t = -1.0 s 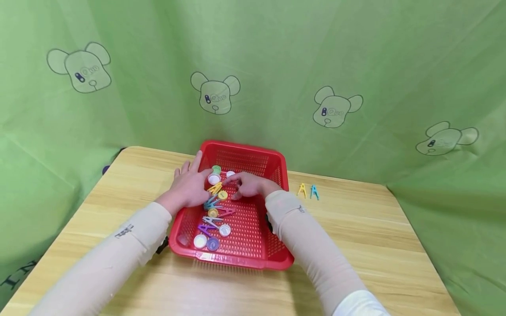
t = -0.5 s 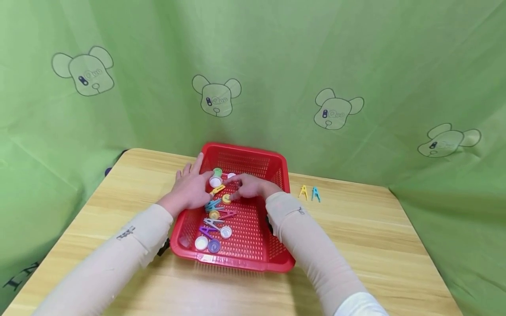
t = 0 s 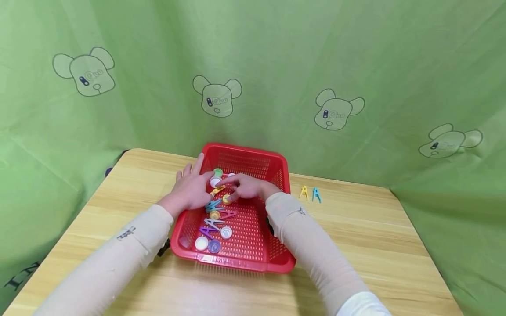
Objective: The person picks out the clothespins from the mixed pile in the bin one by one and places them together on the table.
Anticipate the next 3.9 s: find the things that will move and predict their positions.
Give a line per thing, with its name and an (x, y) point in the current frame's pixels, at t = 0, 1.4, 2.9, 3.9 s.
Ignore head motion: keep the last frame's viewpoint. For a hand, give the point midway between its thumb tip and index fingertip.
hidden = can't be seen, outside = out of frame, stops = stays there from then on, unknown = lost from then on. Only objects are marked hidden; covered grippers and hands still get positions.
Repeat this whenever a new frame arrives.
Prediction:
yellow clothespin: (218, 190) (221, 190) (227, 187) (237, 181)
right hand: (233, 191) (242, 189) (240, 188) (249, 180)

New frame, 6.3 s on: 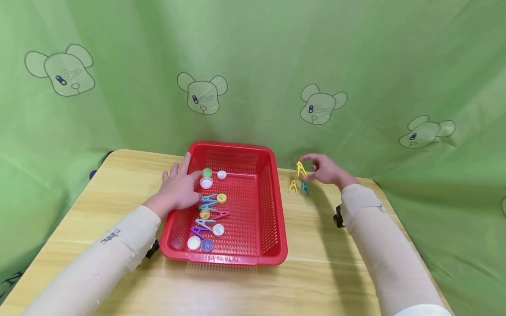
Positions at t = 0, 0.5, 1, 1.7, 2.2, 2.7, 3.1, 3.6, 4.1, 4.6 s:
yellow clothespin: (300, 168) (311, 175) (319, 180) (318, 186) stops
right hand: (313, 170) (323, 176) (332, 181) (330, 187) (329, 190) (329, 190) (329, 186) (326, 177) (309, 171) (292, 170)

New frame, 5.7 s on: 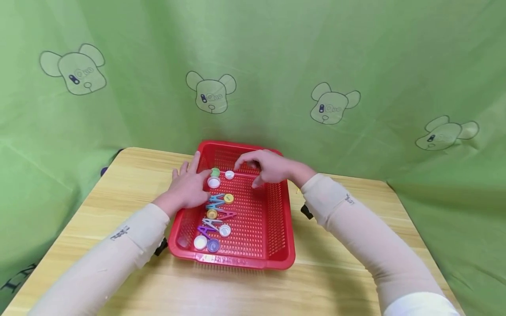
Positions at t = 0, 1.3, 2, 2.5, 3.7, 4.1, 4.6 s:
blue clothespin: (216, 197) (216, 197) (216, 197) (216, 197) (215, 197) (215, 194) (217, 187)
right hand: (255, 178) (231, 190) (227, 195) (228, 196) (226, 199) (227, 194) (228, 188)

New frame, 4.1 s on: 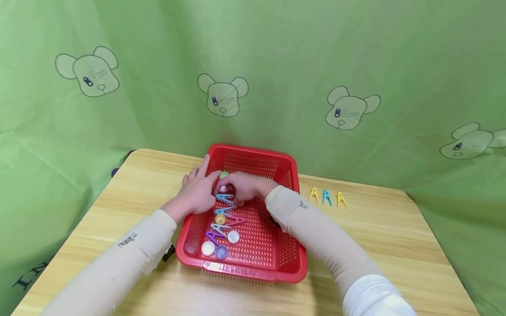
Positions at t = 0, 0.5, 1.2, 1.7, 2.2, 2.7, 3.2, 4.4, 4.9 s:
blue clothespin: (224, 198) (226, 192) (239, 187) (248, 180) (265, 176) (279, 178) (291, 181) (313, 199) (316, 208)
right hand: (236, 199) (238, 193) (250, 189) (258, 183) (275, 180) (289, 182) (302, 185) (324, 204) (328, 211)

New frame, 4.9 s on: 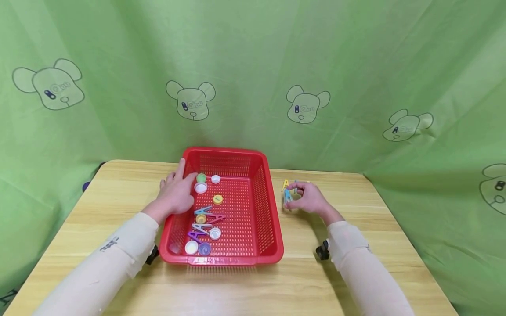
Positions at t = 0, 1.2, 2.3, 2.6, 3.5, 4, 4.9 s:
right hand: (297, 198) (295, 205) (278, 175) (265, 169) (233, 175) (223, 181) (219, 198)

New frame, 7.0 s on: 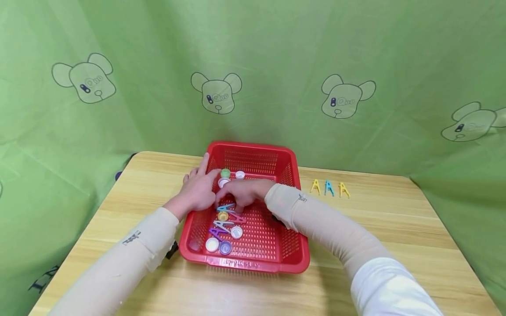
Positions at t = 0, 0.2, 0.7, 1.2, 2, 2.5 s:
blue clothespin: (225, 208) (226, 208) (225, 203) (230, 195) (242, 181) (252, 178)
right hand: (237, 211) (238, 211) (238, 205) (241, 197) (253, 185) (263, 180)

